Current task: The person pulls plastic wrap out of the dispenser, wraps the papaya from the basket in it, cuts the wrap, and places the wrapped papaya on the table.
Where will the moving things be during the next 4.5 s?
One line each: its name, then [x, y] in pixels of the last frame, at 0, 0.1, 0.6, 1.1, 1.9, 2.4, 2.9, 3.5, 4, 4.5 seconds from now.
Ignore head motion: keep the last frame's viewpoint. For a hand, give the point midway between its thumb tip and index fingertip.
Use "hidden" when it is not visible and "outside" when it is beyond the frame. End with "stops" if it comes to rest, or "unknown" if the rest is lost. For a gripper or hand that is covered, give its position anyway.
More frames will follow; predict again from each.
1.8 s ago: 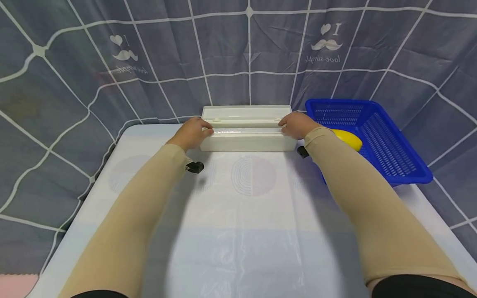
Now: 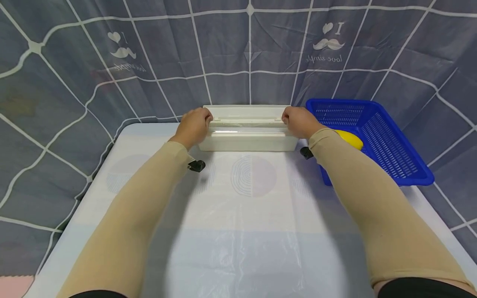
clear plastic wrap: [247, 127] [247, 126] [249, 123] [250, 119] [250, 114] [252, 111] [251, 108] [251, 113] stops
left hand: [209, 119] [208, 117] [206, 111] [204, 105] [201, 96] [200, 96] [195, 95] [187, 98] [185, 97] [181, 95]
right hand: [282, 119] [283, 118] [287, 113] [293, 105] [301, 93] [306, 87] [314, 84] [317, 94] [321, 97] [332, 92]

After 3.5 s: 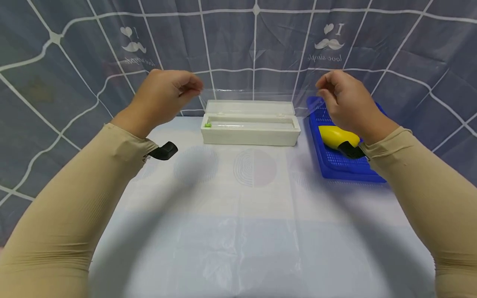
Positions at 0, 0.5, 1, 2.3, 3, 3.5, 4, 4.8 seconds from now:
clear plastic wrap: [256, 105] [255, 105] [258, 104] [254, 160] [254, 170] stops
left hand: [196, 90] [195, 89] [192, 86] [203, 176] [214, 193] [213, 196] [213, 201] [207, 196]
right hand: [317, 89] [321, 92] [332, 87] [301, 167] [292, 187] [289, 193] [290, 204] [292, 207]

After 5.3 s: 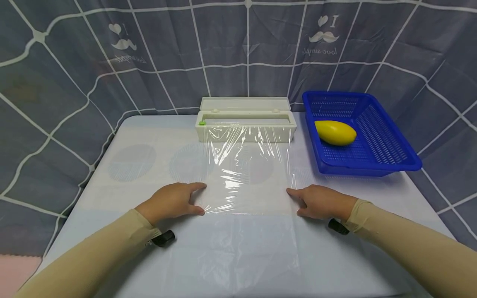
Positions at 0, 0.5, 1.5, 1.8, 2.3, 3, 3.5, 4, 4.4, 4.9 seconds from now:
yellow papaya: [335, 132] [335, 132] [335, 132] [335, 132] [332, 132] [332, 132] [336, 120] [333, 97] [275, 130] [250, 161]
right hand: [289, 204] [291, 201] [336, 119] [333, 125] [333, 133] [334, 133] [339, 123] [334, 100] [278, 131] [252, 161]

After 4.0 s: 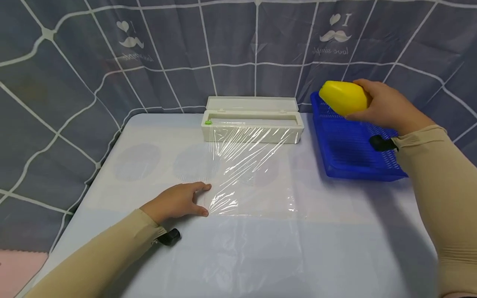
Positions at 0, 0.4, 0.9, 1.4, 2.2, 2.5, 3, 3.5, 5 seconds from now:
yellow papaya: [345, 99] [283, 131] [256, 162] [250, 169] stops
left hand: [207, 201] [206, 200] [206, 200] [206, 200] [206, 199] [206, 200] [203, 210] stops
right hand: [346, 101] [286, 132] [259, 162] [253, 168] [255, 169] [256, 169] [268, 173] [296, 212] [299, 209]

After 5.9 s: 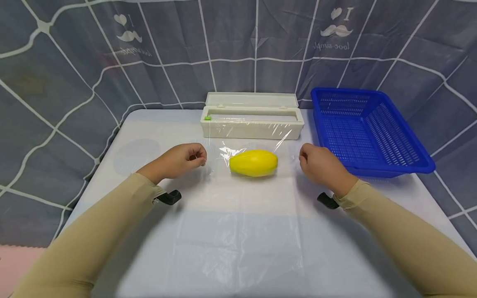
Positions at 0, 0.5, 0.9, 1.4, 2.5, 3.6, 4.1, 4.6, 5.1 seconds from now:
yellow papaya: [253, 163] [253, 160] [253, 158] [253, 158] [252, 155] [253, 149] [250, 144] [249, 139] [252, 137]
clear plastic wrap: [253, 150] [253, 148] [252, 148] [252, 148] [252, 145] [253, 140] [251, 136] [250, 133] [252, 132]
left hand: [201, 162] [205, 154] [208, 155] [208, 153] [238, 160] [238, 149] [238, 143] [235, 138] [238, 137]
right hand: [300, 158] [297, 153] [294, 154] [294, 153] [263, 157] [261, 146] [255, 146] [259, 139] [260, 137]

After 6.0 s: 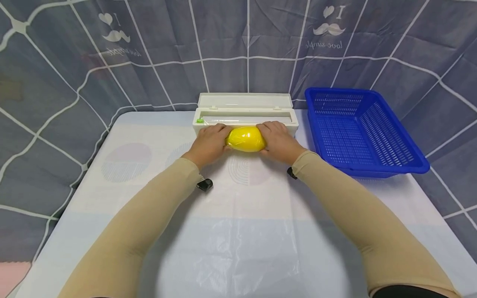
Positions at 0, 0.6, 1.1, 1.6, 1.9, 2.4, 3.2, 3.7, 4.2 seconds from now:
left hand: [231, 139] [231, 141] [232, 141] [230, 145] [229, 141] [228, 141] [227, 145] [226, 145] [223, 146]

